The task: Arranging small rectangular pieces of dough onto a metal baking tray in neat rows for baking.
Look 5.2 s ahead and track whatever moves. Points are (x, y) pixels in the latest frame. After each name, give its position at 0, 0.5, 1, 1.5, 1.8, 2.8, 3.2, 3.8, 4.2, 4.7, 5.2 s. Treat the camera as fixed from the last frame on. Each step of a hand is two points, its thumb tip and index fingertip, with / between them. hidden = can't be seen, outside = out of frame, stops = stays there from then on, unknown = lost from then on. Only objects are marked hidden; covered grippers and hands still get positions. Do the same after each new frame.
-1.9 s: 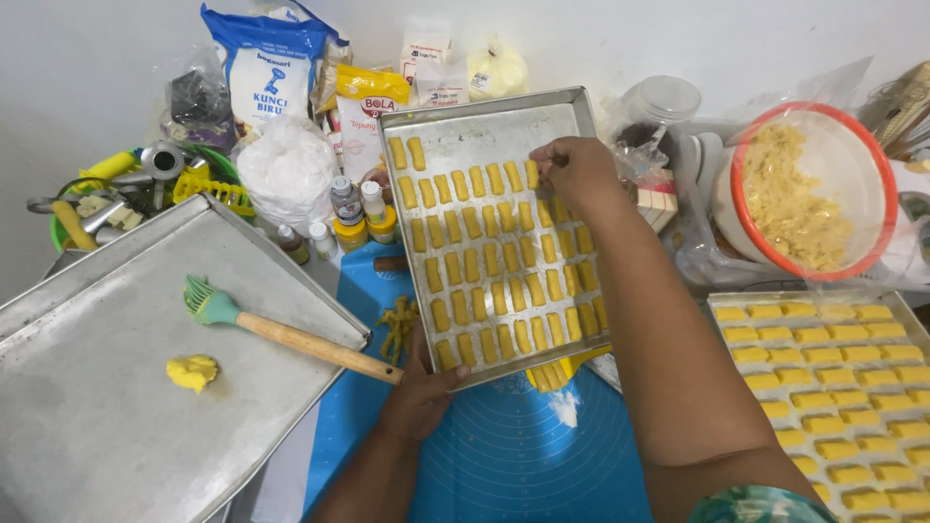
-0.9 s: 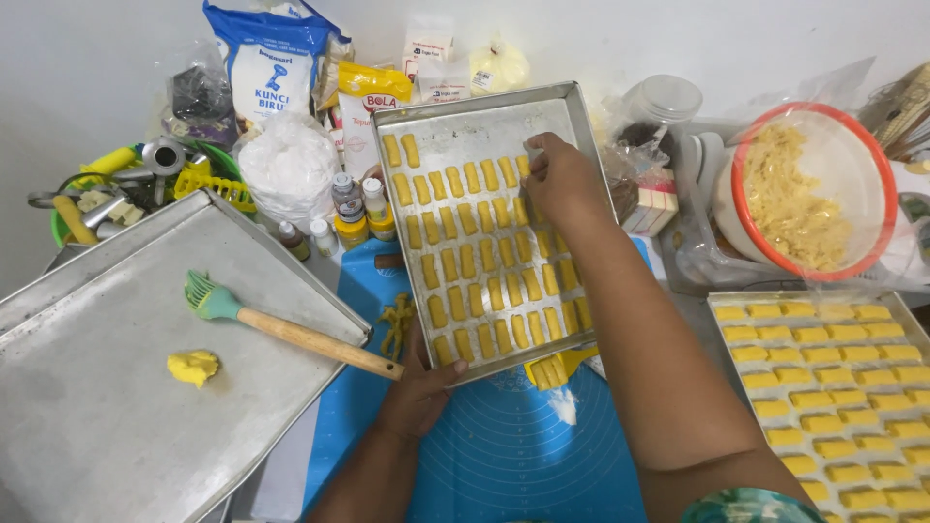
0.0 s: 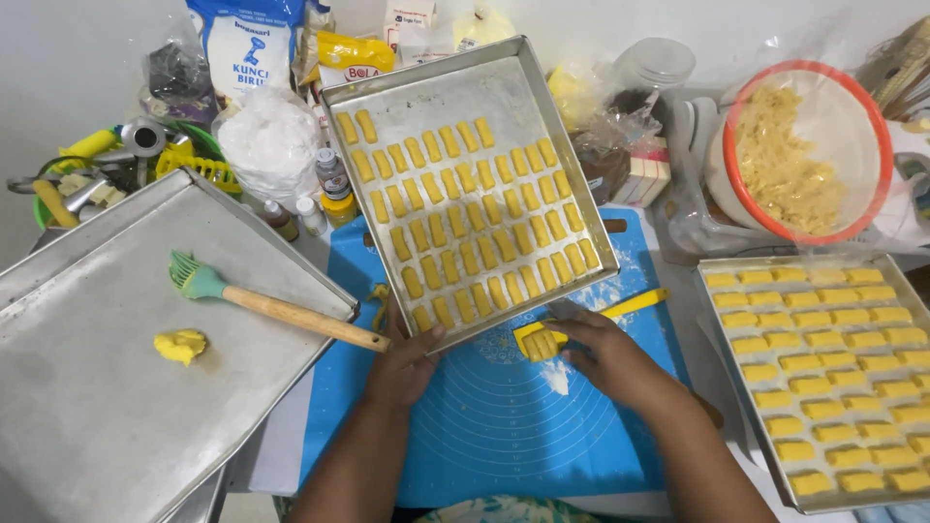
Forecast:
square metal baking tray with dough rows: (468, 193) (472, 197) (473, 195) (471, 194) (473, 196) (473, 196) (473, 196) (479, 199) (485, 206) stops
small rectangular dough piece: hidden (552, 340) (553, 341) (550, 344) (552, 338) (563, 333) (565, 332) (588, 235) (544, 126) (532, 137) (535, 137)
left hand: (445, 327)/(408, 266) (448, 327)/(408, 263) (450, 327)/(409, 263) (452, 326)/(412, 261) (451, 325)/(413, 262) (451, 327)/(413, 264) (454, 328)/(418, 261) (455, 329)/(419, 264) (455, 338)/(432, 272) stops
right hand: (564, 354)/(544, 325) (552, 355)/(537, 321) (557, 364)/(545, 333) (552, 349)/(544, 330) (560, 336)/(550, 322) (562, 331)/(557, 316) (563, 329)/(560, 317) (588, 241)/(597, 210) (544, 127)/(547, 116) (531, 134)/(533, 126) (548, 127)/(537, 125)

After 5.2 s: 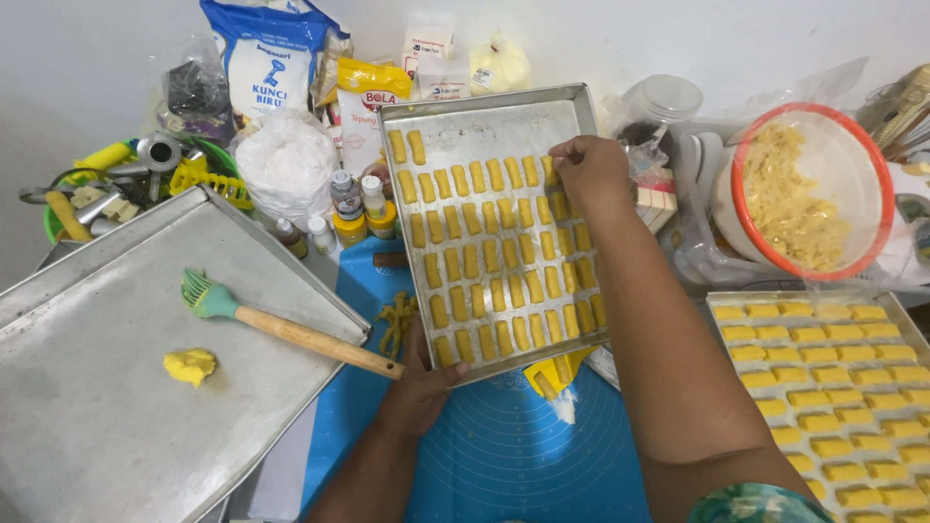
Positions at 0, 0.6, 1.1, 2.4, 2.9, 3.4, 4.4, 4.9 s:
square metal baking tray with dough rows: (500, 234) (482, 223) (481, 222) (484, 224) (487, 225) (490, 226) stops
small rectangular dough piece: (561, 372) (561, 372) (561, 372) (552, 366) (550, 364) (553, 363) (591, 310) (564, 152)
left hand: (468, 365)/(444, 296) (464, 353)/(428, 287) (462, 352)/(419, 288) (463, 354)/(421, 287) (465, 355)/(430, 287) (468, 356)/(432, 288) (471, 355)/(440, 289) (467, 364)/(439, 299)
right hand: (562, 159)/(550, 156) (589, 256)/(581, 256) (566, 367)/(572, 356) (553, 372)/(554, 351) (548, 372)/(545, 356) (552, 376)/(553, 353) (592, 321)/(585, 299) (569, 158)/(571, 160)

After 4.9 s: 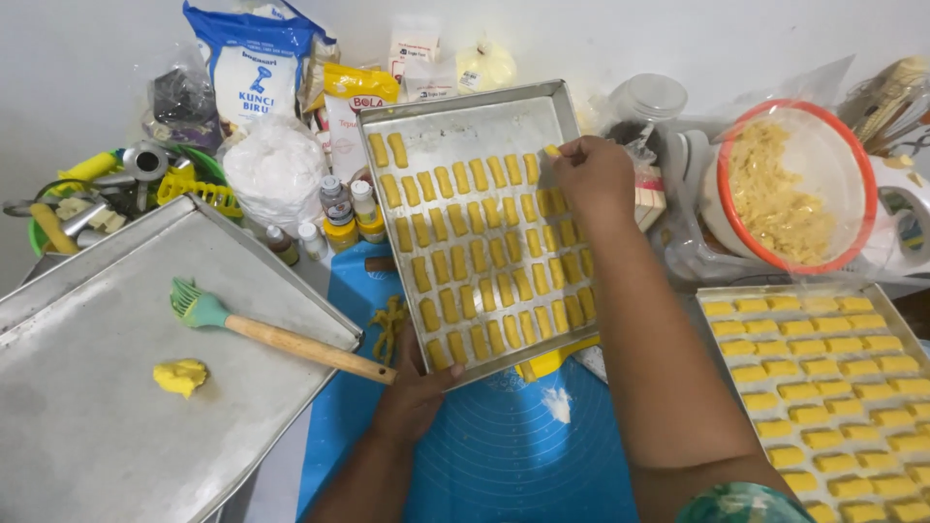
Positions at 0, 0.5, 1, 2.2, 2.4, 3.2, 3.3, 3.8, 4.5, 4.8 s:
square metal baking tray with dough rows: (484, 232) (484, 233) (486, 233) (487, 230) (474, 224) stops
small rectangular dough piece: (552, 153) (544, 158) (549, 163) (538, 167) stops
small rectangular dough piece: hidden hidden hidden hidden hidden (525, 363) (525, 364) (527, 366) (519, 363) (508, 383)
left hand: (461, 367)/(432, 303) (462, 367)/(432, 298) (461, 369)/(431, 299) (459, 369)/(429, 297) (461, 362)/(420, 294) stops
right hand: (558, 159)/(559, 161) (547, 160)/(552, 162) (574, 163)/(556, 159) (555, 178)/(551, 167) (573, 211)/(570, 201) (520, 371)/(521, 361) (517, 376)/(524, 360) (526, 368)/(525, 355) (518, 377)/(519, 358) (509, 385)/(501, 372)

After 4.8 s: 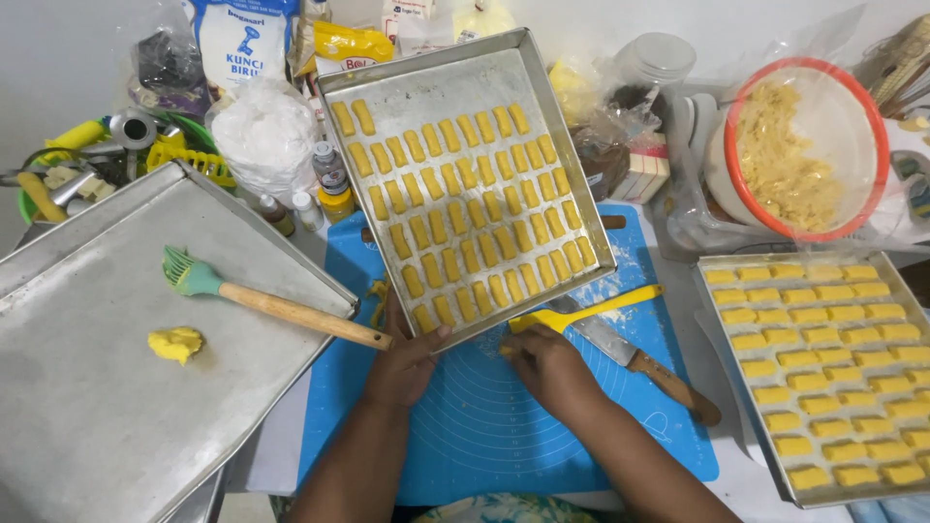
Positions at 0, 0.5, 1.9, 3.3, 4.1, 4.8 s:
square metal baking tray with dough rows: (465, 189) (478, 194) (485, 197) (457, 164) (469, 173) (471, 175)
yellow spatula: (584, 312) (584, 312) (584, 312) (585, 321) (753, 157) (719, 146)
small rectangular dough piece: (506, 350) (580, 160) (550, 113) (577, 83) stops
left hand: (453, 328)/(411, 260) (453, 332)/(419, 265) (455, 334)/(420, 268) (437, 321)/(409, 264) (446, 336)/(428, 282) (452, 336)/(413, 264)
right hand: (507, 352)/(499, 340) (578, 176)/(581, 161) (570, 118)/(574, 113) (588, 328)/(574, 306) (680, 128)/(679, 131) (655, 145)/(640, 128)

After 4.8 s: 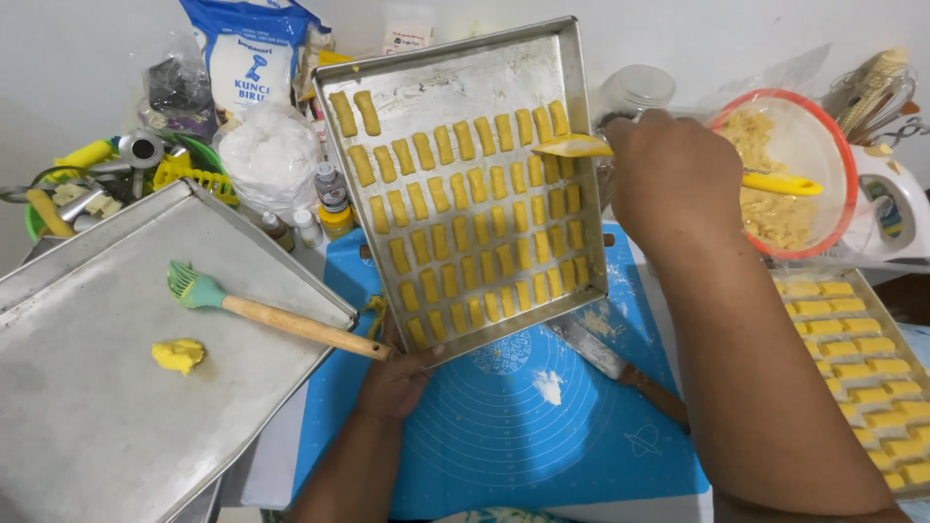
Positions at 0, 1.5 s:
yellow spatula: (676, 166) (658, 178)

